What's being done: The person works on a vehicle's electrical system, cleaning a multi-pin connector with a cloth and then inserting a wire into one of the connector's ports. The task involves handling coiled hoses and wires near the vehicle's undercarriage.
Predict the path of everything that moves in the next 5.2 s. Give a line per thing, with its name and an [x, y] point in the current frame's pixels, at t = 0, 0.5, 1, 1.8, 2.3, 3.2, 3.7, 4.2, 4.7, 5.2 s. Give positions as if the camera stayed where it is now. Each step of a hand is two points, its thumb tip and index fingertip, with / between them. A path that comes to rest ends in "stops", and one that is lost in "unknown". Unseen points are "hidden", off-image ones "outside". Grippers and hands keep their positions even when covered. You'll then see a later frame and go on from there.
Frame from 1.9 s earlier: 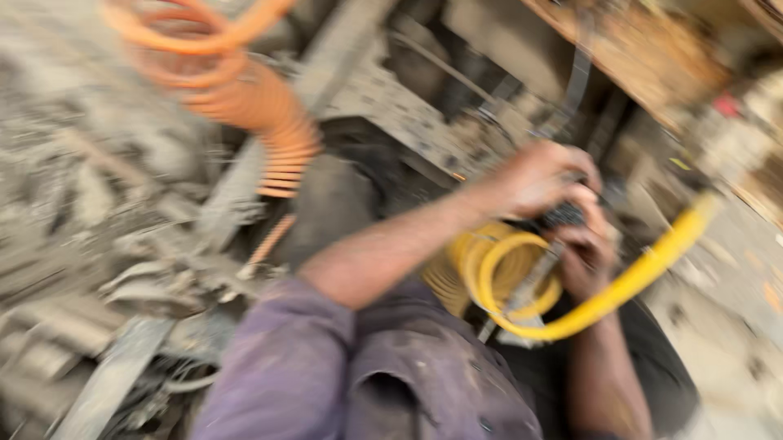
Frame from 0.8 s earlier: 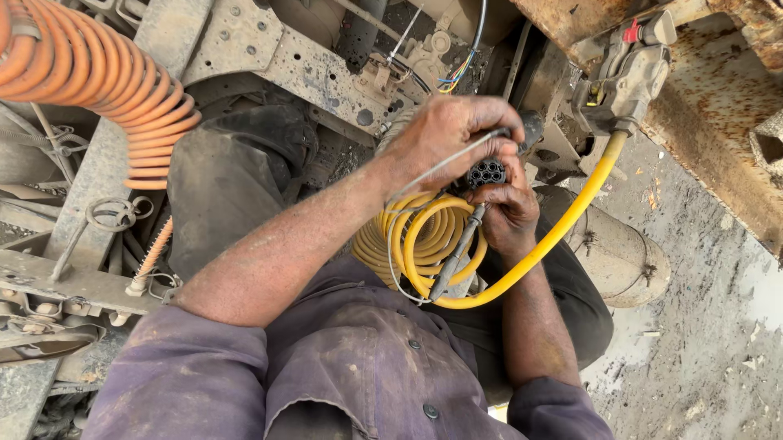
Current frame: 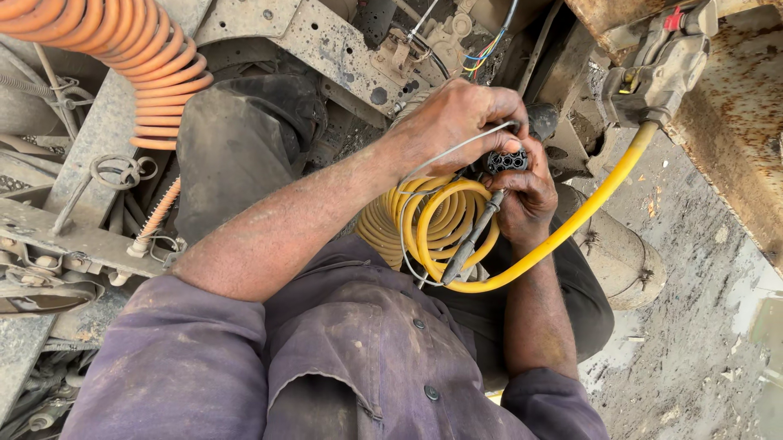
left hand: [517, 151]/[517, 131] [520, 146]/[517, 129] [517, 145]/[516, 130] [516, 144]/[515, 129] [519, 139]/[520, 122] stops

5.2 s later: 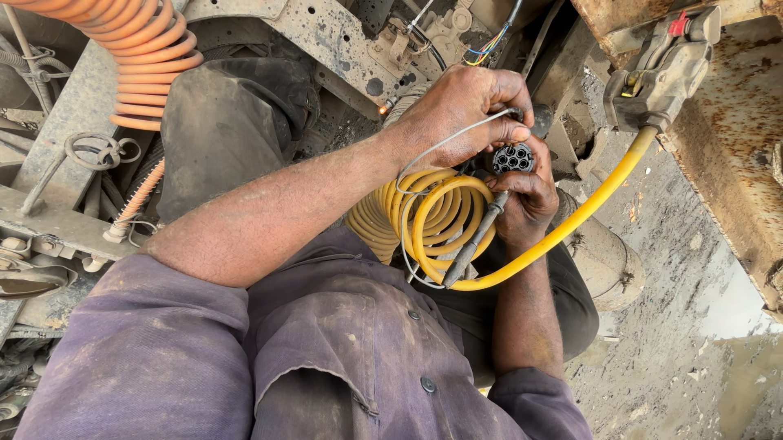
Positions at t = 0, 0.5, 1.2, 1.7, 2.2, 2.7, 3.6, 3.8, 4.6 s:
black multi-pin connector: [513, 159] [513, 162] [505, 173] stops
left hand: [526, 136]/[526, 125] [529, 137]/[532, 126] [522, 166]/[527, 155] [522, 172]/[533, 155] stops

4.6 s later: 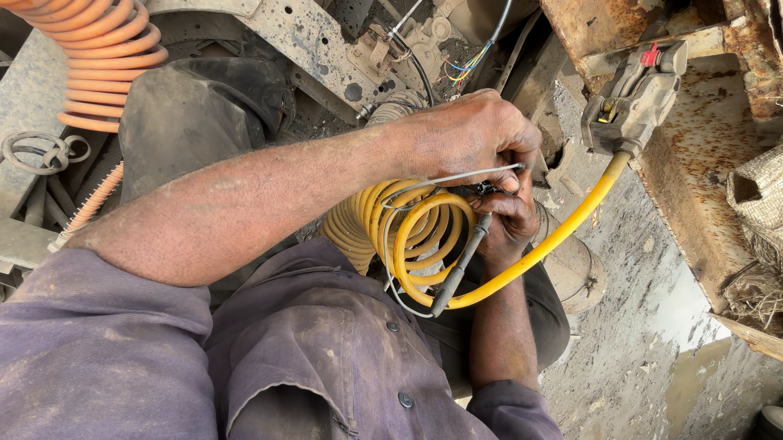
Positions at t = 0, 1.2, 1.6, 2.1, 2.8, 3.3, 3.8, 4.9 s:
left hand: [508, 190]/[519, 174] [523, 173]/[522, 161] [522, 168]/[521, 159] [523, 171]/[522, 160] [521, 187]/[514, 179] [519, 177]/[517, 181] stops

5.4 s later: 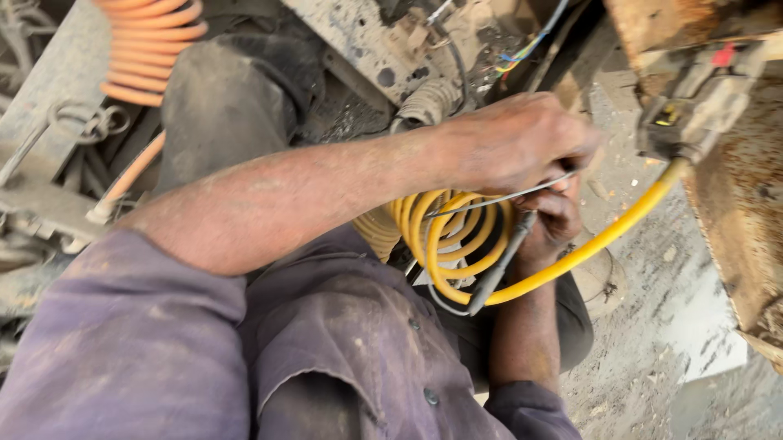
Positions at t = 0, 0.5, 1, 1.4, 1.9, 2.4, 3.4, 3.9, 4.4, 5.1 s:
left hand: [568, 176]/[560, 164] [567, 178]/[563, 173] [561, 161]/[563, 163] [569, 161]/[572, 158] [578, 173]/[573, 157] [579, 175]/[577, 157] [559, 178]/[551, 167] [570, 167]/[569, 155] [564, 158]/[571, 158] [567, 172]/[569, 163]
right hand: [511, 192]/[528, 196] [510, 193]/[523, 198] [501, 192]/[520, 195] [503, 189]/[518, 194] [502, 196]/[518, 200] [504, 194]/[520, 202] [502, 195]/[517, 202] stops

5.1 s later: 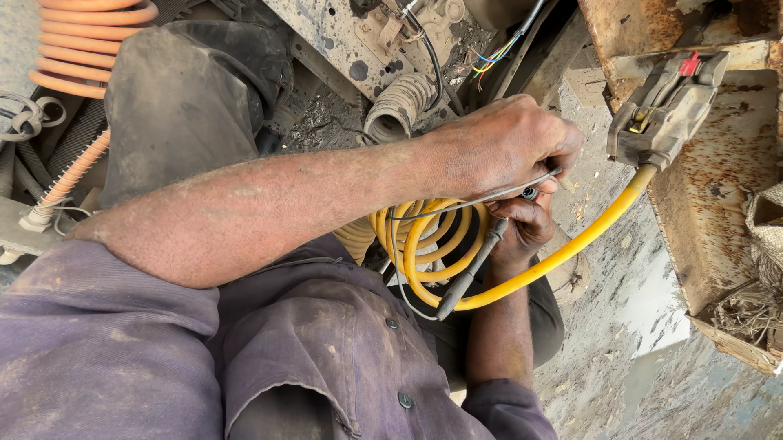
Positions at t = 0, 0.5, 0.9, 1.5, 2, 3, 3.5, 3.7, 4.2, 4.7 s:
left hand: [550, 177]/[551, 167] [552, 174]/[546, 163] [568, 170]/[564, 155] [529, 168]/[522, 156] [547, 169]/[532, 150] [526, 180]/[525, 165] [528, 179]/[526, 164] [519, 182]/[522, 179] [552, 178]/[547, 168] [558, 172]/[557, 154]
right hand: [484, 203]/[499, 209] [487, 203]/[501, 206] [487, 199]/[500, 201] [477, 192]/[497, 202] [486, 188]/[509, 199] [481, 191]/[500, 202] [477, 194]/[499, 201] [482, 193]/[503, 199] [482, 193]/[496, 201] [489, 188]/[505, 199]

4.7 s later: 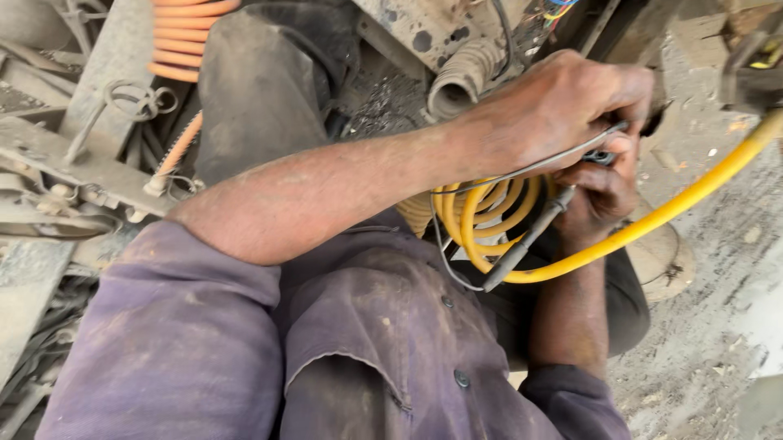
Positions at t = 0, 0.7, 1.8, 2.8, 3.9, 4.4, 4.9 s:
left hand: [626, 139]/[627, 117] [622, 140]/[614, 119] [610, 141]/[608, 131] [617, 136]/[609, 116] [617, 129]/[614, 118] [626, 146]/[626, 143] [595, 149]/[602, 142]

